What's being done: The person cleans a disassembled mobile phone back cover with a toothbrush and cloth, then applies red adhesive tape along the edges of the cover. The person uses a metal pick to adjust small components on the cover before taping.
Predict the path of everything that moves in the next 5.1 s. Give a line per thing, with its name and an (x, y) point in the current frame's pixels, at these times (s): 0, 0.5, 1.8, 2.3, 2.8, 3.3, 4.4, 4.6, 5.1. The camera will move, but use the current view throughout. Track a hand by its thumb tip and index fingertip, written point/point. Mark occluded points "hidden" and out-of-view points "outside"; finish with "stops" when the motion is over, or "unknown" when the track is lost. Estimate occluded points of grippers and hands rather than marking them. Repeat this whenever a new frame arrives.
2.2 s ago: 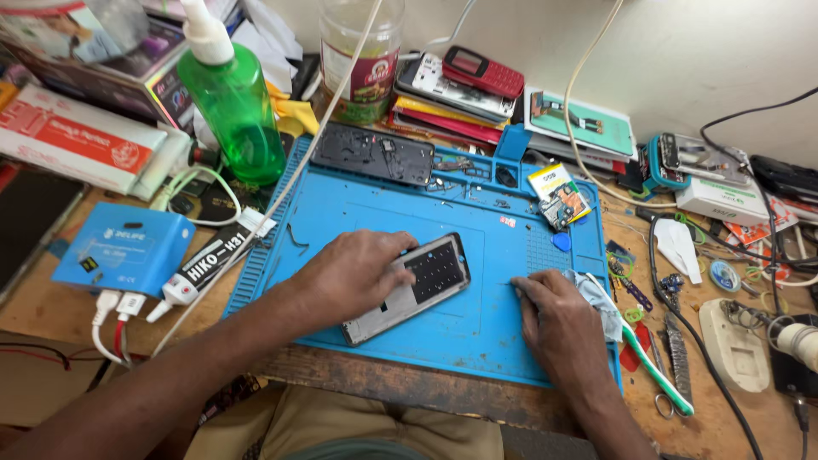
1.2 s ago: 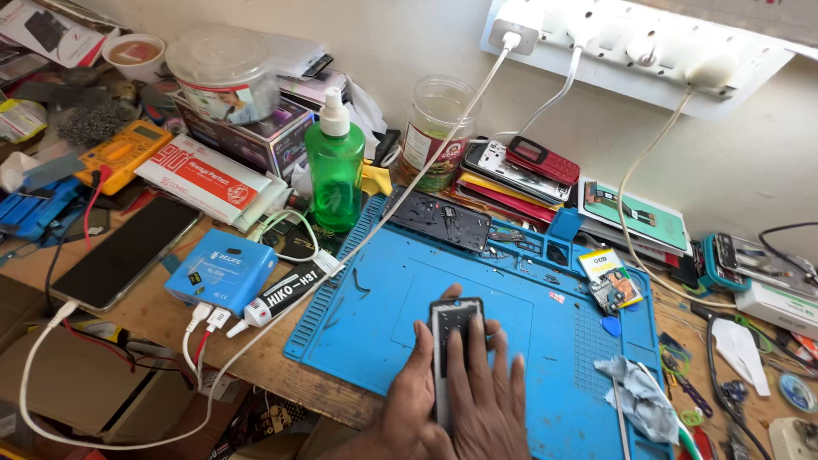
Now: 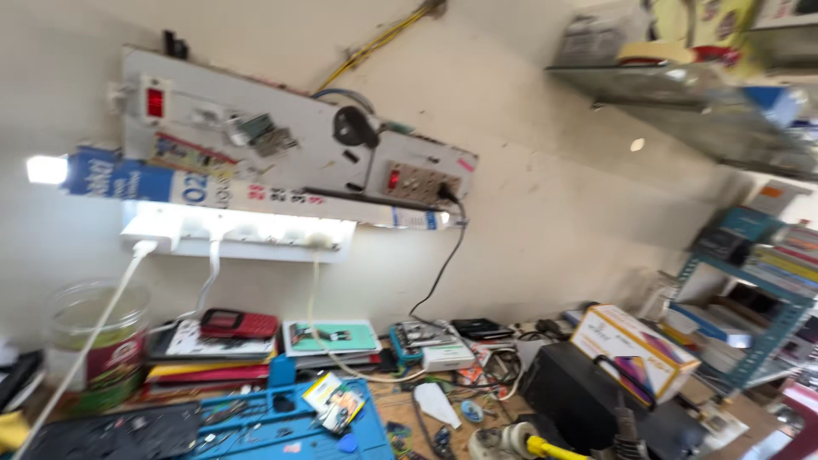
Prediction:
roll of red adhesive tape: hidden hidden hidden outside outside outside (206, 435) (189, 414) (217, 432)
small thin metal blade: hidden hidden hidden hidden hidden hidden (282, 35) (273, 127) hidden
left hand: (267, 336)/(287, 306) (384, 220)/(389, 214) (274, 417)/(278, 415) outside outside outside (152, 399)/(182, 404) (119, 387)/(149, 399) (173, 392)/(196, 401)
right hand: (375, 451)/(355, 393) (813, 47)/(784, 52) (416, 419)/(411, 406) outside unknown

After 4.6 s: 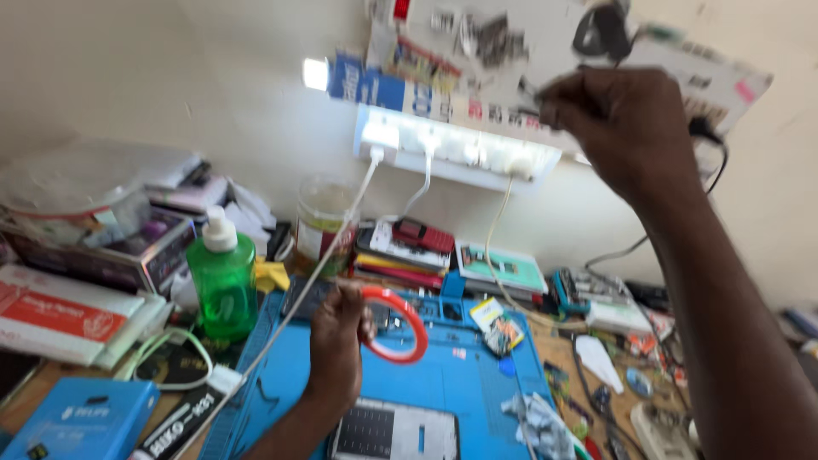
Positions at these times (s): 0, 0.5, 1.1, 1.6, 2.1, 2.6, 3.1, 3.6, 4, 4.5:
roll of red adhesive tape: (391, 325) (416, 344) (408, 344) (415, 344) (419, 346) (437, 370) hidden hidden hidden hidden
small thin metal blade: (528, 92) hidden hidden hidden (475, 408) stops
left hand: (350, 290)/(365, 305) (389, 305)/(401, 316) (378, 306)/(392, 316) (392, 309)/(403, 318) (418, 330)/(416, 327) (448, 379)/(435, 361) (392, 420)/(408, 400) (349, 429)/(362, 418) (337, 431)/(350, 424) (330, 421)/(319, 416)
right hand: (557, 129)/(554, 123) (477, 371)/(472, 356) (436, 360)/(442, 344) (451, 360)/(451, 347) (486, 363)/(477, 344) (501, 391)/(489, 372) (465, 412)/(458, 397) (445, 430)/(440, 425) (459, 429)/(455, 415) (459, 437)/(460, 425)

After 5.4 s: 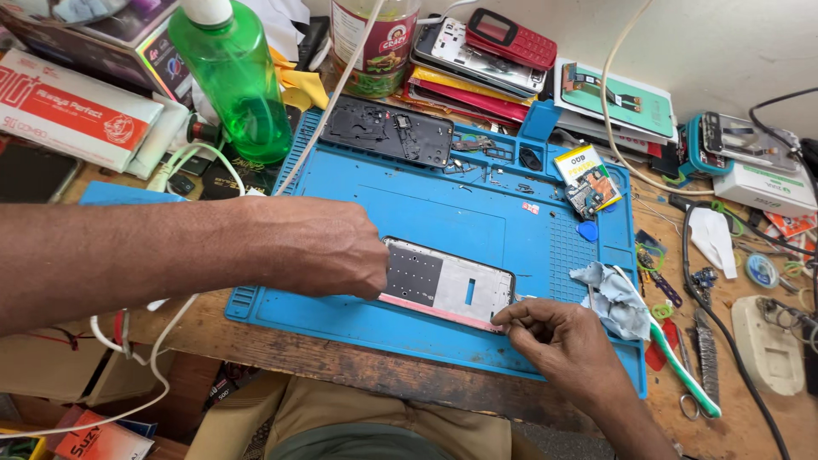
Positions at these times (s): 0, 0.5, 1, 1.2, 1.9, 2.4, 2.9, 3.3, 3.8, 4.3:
left hand: (352, 278)/(342, 277) (350, 269)/(369, 277) (353, 276)/(343, 273) (352, 276)/(344, 275) (343, 277)/(333, 275) (348, 282)/(332, 277) (351, 278)/(343, 274) stops
right hand: (512, 332)/(500, 323) (511, 332)/(498, 321) (507, 330)/(498, 319) (502, 331)/(491, 317) (511, 334)/(492, 320) (518, 337)/(496, 321) (445, 335)/(411, 306) (410, 330)/(385, 300) (519, 361)/(498, 326) (559, 319)/(539, 295)

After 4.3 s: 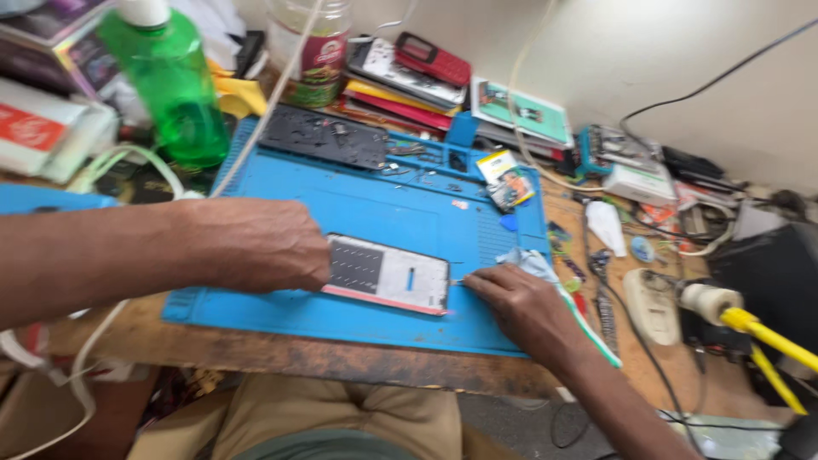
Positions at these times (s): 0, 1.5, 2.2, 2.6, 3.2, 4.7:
roll of red adhesive tape: hidden (247, 267) (249, 272) (254, 269) (249, 273) (243, 284)
small thin metal blade: (459, 281) hidden (345, 254) (341, 247) (342, 241) (334, 247)
left hand: (296, 272)/(296, 273) (295, 278)/(306, 262) (312, 264)/(308, 253) (302, 265)/(304, 262) (303, 268)/(305, 261) (289, 269)/(292, 268)
right hand: (494, 301)/(476, 282) (482, 279)/(470, 262) (369, 270)/(339, 267) (360, 262)/(330, 263) (361, 260)/(330, 260) (363, 255)/(334, 254)

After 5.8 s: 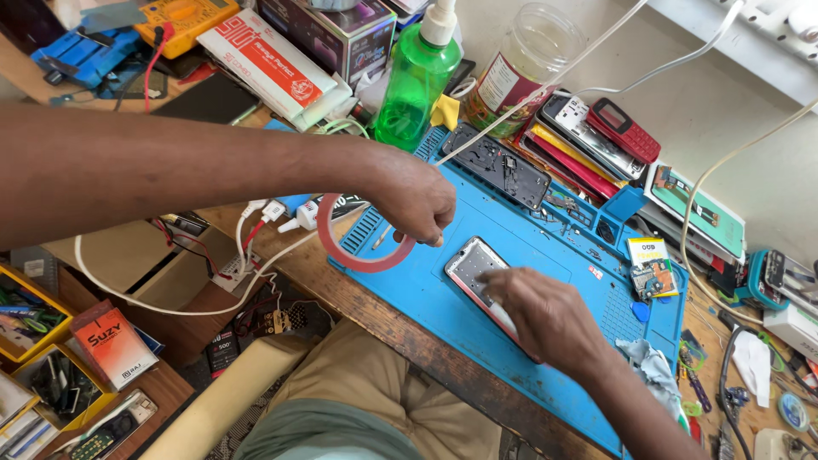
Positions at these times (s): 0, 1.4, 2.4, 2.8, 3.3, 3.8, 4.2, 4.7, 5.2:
phone cover frame with silver and black inside: (486, 287) (478, 261) (497, 294) stops
roll of red adhesive tape: (367, 229) (327, 287) (419, 306) (425, 309) (442, 319) (462, 289) (471, 220) hidden hidden
left hand: (433, 243)/(409, 238) (400, 291)/(384, 279) (494, 310)/(461, 299) (495, 316)/(468, 304) (508, 321)/(491, 315) (499, 289)/(557, 243) (482, 221)/(505, 201) (470, 207)/(492, 210) (470, 206)/(482, 213)
right hand: (503, 298)/(492, 290) (470, 310)/(463, 300) (561, 381)/(558, 357) (558, 382)/(543, 360) (543, 324)/(514, 328) (581, 299)/(564, 306) (579, 306)/(568, 316) (572, 326)/(565, 336) (568, 328)/(564, 344)

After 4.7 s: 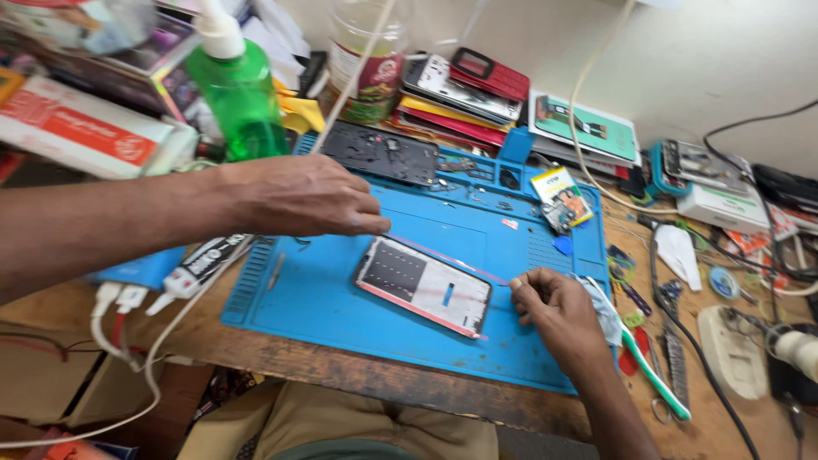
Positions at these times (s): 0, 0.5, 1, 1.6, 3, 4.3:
left hand: (353, 224)/(377, 217) (355, 221)/(372, 222) (360, 222)/(369, 230) (362, 218)/(365, 218) (361, 225)/(366, 222) (362, 229)/(361, 225)
right hand: (516, 285)/(516, 294) (514, 287)/(519, 302) (513, 288)/(521, 301) (511, 290)/(518, 301) (505, 285)/(517, 299) (477, 290)/(473, 260)

